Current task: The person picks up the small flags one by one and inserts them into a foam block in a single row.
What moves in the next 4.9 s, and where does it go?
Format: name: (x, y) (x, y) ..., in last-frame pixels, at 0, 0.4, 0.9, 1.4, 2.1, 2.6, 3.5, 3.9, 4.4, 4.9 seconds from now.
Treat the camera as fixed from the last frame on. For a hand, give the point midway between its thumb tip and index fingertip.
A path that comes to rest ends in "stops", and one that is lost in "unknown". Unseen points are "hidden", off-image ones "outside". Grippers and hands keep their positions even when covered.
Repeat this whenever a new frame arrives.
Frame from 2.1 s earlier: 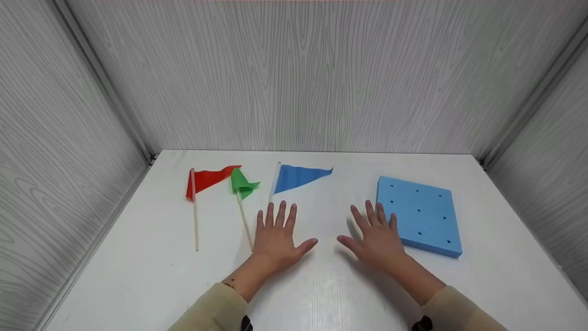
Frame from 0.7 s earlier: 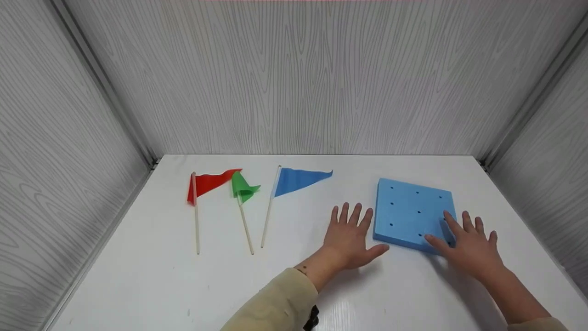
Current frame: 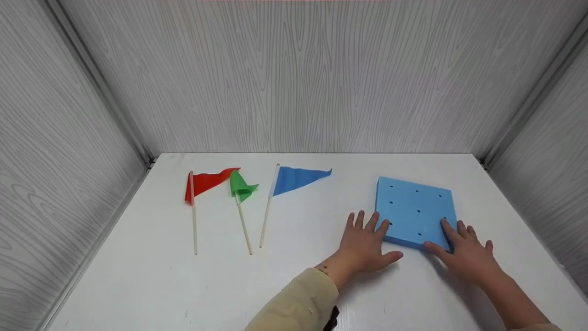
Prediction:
blue foam block with holes: (416, 213) (415, 213) (404, 212) (380, 212) (348, 213) (332, 216) (328, 217) stops
left hand: (391, 232) (389, 232) (378, 233) (355, 235) unknown

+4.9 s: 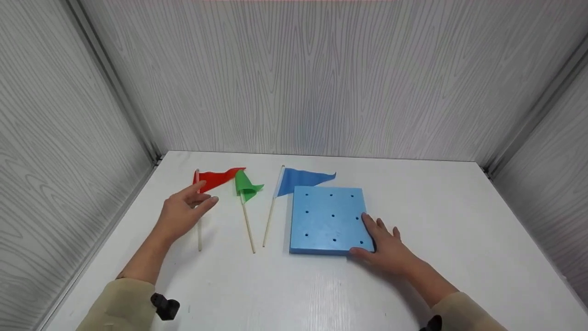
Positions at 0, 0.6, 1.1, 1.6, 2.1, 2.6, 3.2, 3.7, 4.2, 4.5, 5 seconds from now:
small red flag on a stick: (206, 181) (206, 181) (204, 183) (200, 183) (197, 183) (199, 184) (198, 186) (204, 174) (240, 139) (273, 129) (293, 92)
left hand: (208, 186) (194, 213) (202, 221) (205, 224) (202, 226) (197, 225) (198, 222) (192, 210) (220, 195) (242, 187) (283, 175)

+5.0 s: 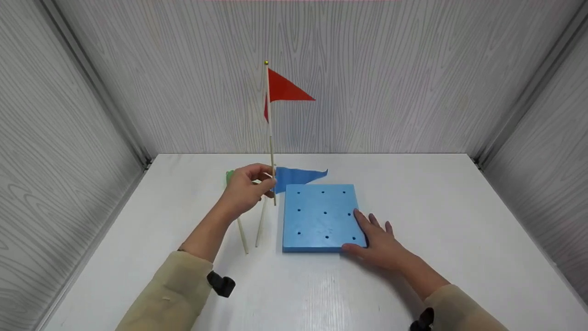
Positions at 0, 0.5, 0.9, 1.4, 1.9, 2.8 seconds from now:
small red flag on a stick: (277, 90) (315, 93) (337, 107) (363, 122) (357, 127) (360, 136)
left hand: (272, 174) (309, 174) (330, 180) (347, 188) (346, 190) (347, 197)

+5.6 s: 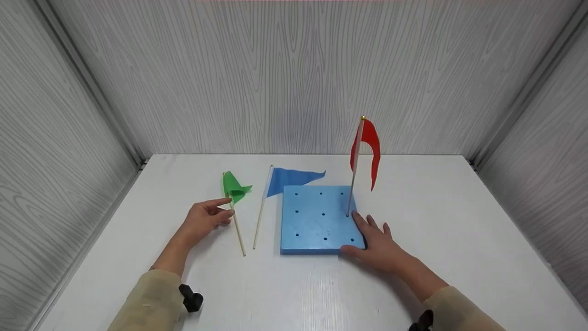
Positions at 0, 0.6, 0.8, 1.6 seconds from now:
left hand: (228, 202) (234, 210) (236, 212) (235, 225)

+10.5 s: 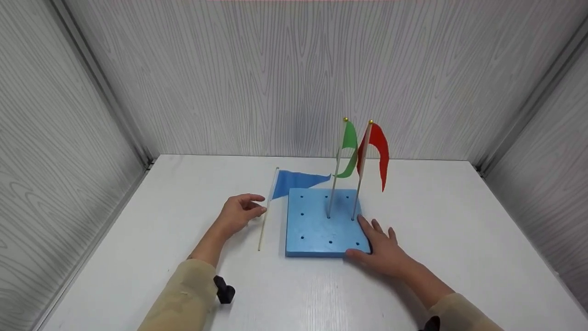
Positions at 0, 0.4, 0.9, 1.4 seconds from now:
left hand: (261, 200) (262, 207) (266, 211) (267, 212)

